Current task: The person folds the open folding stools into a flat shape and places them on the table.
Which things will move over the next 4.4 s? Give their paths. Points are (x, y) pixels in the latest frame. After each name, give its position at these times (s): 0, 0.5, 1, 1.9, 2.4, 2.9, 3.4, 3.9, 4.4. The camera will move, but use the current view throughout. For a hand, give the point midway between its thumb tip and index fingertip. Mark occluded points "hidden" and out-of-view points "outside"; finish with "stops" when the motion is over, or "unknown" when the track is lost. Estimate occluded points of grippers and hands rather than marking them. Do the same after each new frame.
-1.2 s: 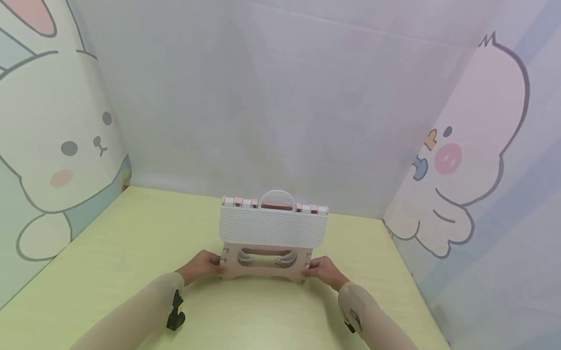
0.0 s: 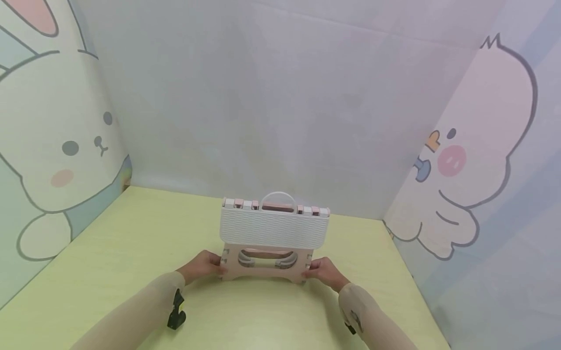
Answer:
right hand: (301, 277) (302, 277) (305, 266) (303, 272) stops

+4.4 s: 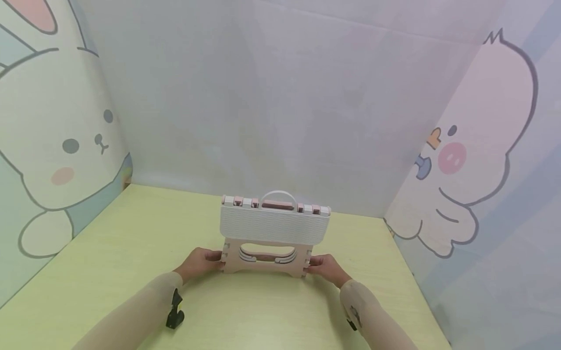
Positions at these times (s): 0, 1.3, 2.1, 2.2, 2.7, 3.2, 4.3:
left hand: (222, 264) (228, 253) (229, 257) stops

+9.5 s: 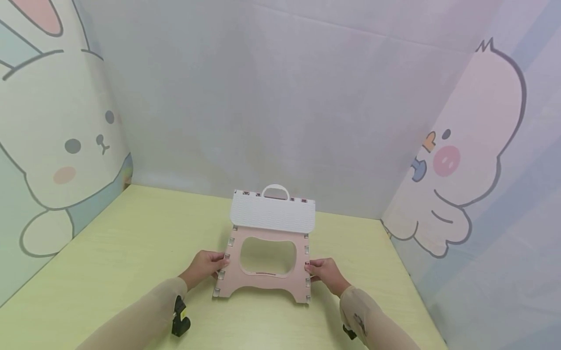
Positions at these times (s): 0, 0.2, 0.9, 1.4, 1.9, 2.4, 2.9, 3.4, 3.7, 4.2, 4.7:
pink and white folding stool: (268, 244) (268, 245) (268, 246) (268, 248) (268, 248) (267, 250) (267, 251) (267, 253) (266, 254) stops
left hand: (227, 265) (227, 266) (227, 266) (226, 268) (226, 270) (226, 271) (225, 273) (225, 273) (226, 275) stops
right hand: (304, 270) (304, 271) (304, 271) (304, 273) (304, 274) (303, 275) (303, 277) (303, 278) stops

